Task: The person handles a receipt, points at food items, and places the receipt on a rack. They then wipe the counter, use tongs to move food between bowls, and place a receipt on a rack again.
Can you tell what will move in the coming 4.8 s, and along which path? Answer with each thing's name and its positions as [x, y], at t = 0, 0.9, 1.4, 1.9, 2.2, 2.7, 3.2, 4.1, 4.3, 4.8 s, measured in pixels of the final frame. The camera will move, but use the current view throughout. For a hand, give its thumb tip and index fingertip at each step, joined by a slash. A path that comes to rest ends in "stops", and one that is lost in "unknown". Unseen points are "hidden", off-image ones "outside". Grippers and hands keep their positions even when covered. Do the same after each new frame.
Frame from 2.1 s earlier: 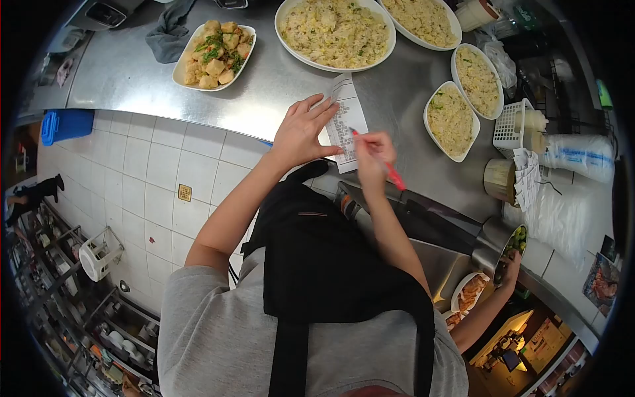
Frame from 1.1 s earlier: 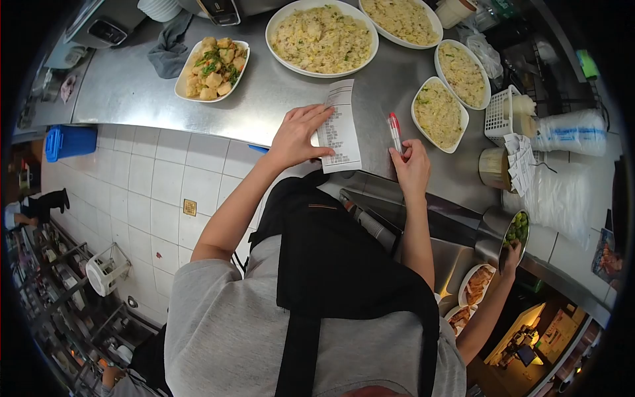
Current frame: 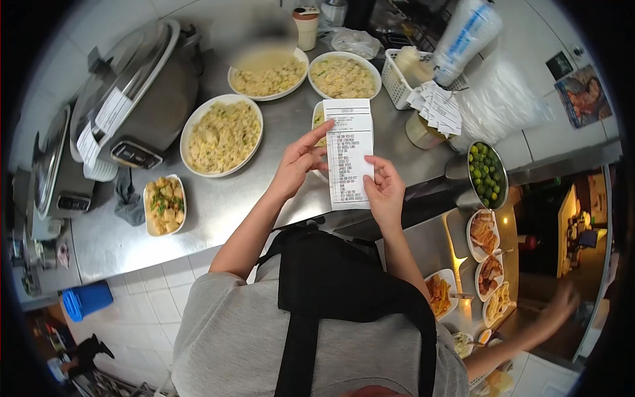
long printed order receipt: [349, 154] [418, 169] [439, 176] [450, 178] [451, 187] [442, 222] [442, 234] [441, 235] stops
left hand: [317, 159]/[329, 119] [391, 161]/[415, 131] [413, 171]/[433, 145] [424, 183]/[430, 146] [427, 202]/[443, 171] [422, 232]/[441, 211] [422, 240]/[441, 225] stops

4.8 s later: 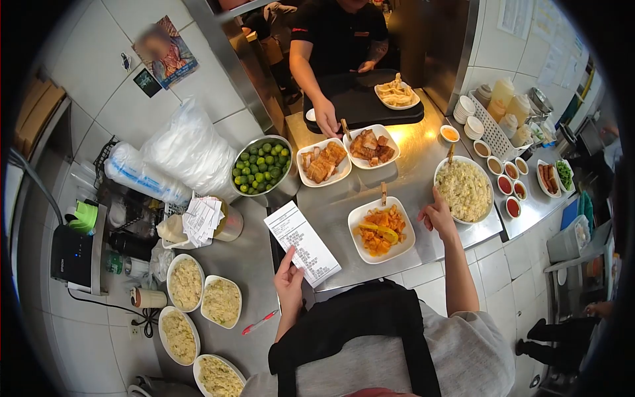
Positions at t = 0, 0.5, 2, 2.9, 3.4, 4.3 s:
long printed order receipt: [303, 244] [304, 247] [254, 246] [260, 234] [271, 233] [300, 228]
left hand: [303, 268]/[292, 246] [304, 271]/[294, 249] [261, 272]/[244, 247] [262, 260]/[250, 236] [271, 260]/[261, 236] [298, 255]/[286, 229]
right hand: [428, 208]/[436, 184] [428, 208]/[435, 184] [277, 246]/[257, 217] [283, 239]/[261, 218] [296, 238]/[275, 217] [338, 210]/[323, 184]

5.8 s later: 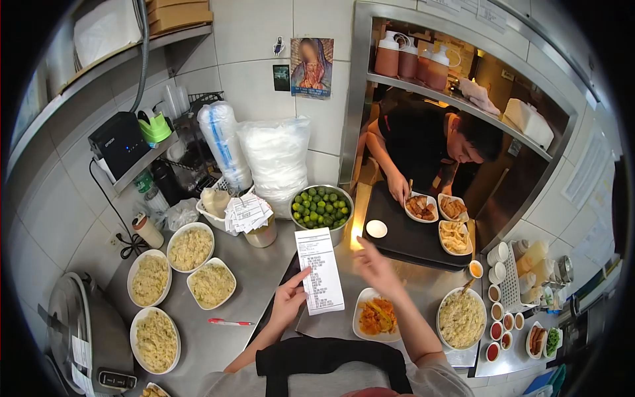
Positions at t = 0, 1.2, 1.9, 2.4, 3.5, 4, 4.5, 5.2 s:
long printed order receipt: [319, 271] [285, 61] [288, 41] [298, 42] outside [320, 4] hidden hidden
wooden clothespins: hidden hidden hidden hidden hidden hidden [386, 264] [411, 273]
left hand: [307, 295]/[311, 268] [238, 267]/[234, 244] unknown
right hand: [360, 262]/[358, 239] [314, 71]/[307, 52] [319, 52]/[312, 33] [327, 54]/[320, 35] outside outside [462, 126]/[461, 99] [409, 276]/[417, 267]

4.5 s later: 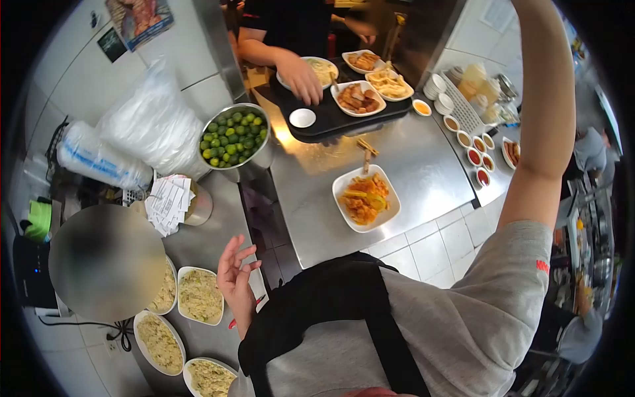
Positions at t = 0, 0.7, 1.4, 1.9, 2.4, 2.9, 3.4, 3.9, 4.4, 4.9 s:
wooden clothespins: [368, 147] [364, 141] [423, 201] [396, 209] [215, 234] stops
square white bowl of orange food: [366, 198] [366, 198] [364, 190] [369, 157] stops
white bowl of spring rolls: [511, 153] [511, 153] [511, 153] [511, 153] [511, 153] [511, 153] [511, 153] [511, 153] [514, 156] [488, 199]
white bowl of green beans: [529, 153] [529, 153] [529, 153] [529, 153] [529, 153] [529, 153] [529, 153] [529, 153] [528, 153] [506, 177]
left hand: [248, 262]/[231, 235] [344, 258]/[340, 237] [358, 217]/[344, 211] [354, 211]/[341, 202] [261, 326]/[250, 320] [258, 268]/[265, 282] [380, 219]/[383, 216] [511, 172]/[503, 163] [508, 159]/[503, 154] unknown
right hand: outside [365, 146]/[367, 132] [428, 205]/[428, 197] [399, 219]/[396, 210] [222, 247]/[205, 245] [256, 260]/[238, 240] [457, 230]/[449, 230] [524, 160]/[520, 157] [524, 161]/[519, 160] unknown

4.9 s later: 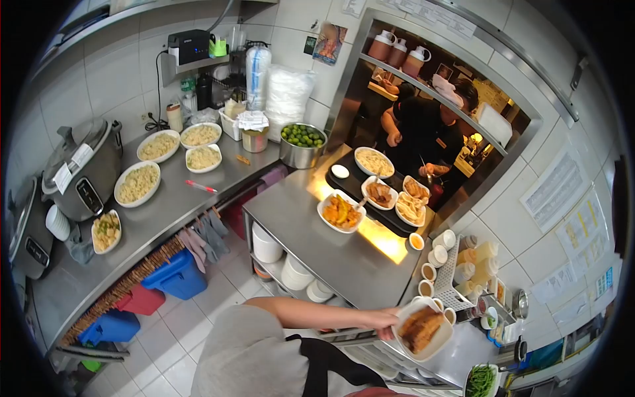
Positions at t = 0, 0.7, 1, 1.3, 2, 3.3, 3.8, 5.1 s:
white bowl of spring rolls: [388, 326] [222, 233] [196, 214] [179, 209] [177, 189] stops
white bowl of green beans: [430, 343] [286, 249] [259, 210] [232, 178] [224, 171] [225, 172] [225, 171] hidden

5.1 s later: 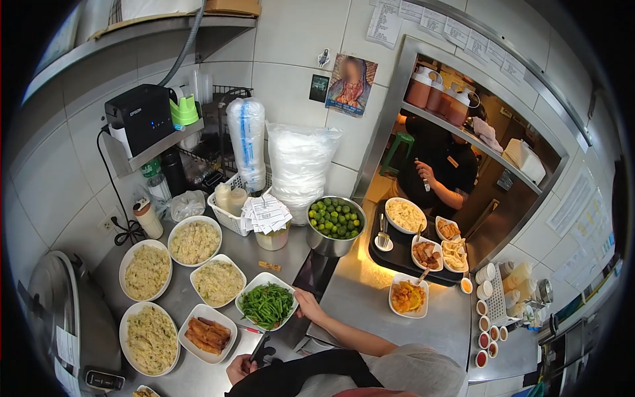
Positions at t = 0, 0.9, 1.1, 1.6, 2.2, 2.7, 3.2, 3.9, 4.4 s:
white bowl of green beans: hidden [268, 303] [266, 304] [267, 307] outside [187, 394] stops
white bowl of fried tofu with green garnish: [145, 392] [145, 392] [145, 392] [145, 392] outside outside outside stops
left hand: [254, 360]/[251, 356] [255, 359]/[249, 357] [253, 358]/[247, 356] outside/[236, 392] outside outside outside unknown

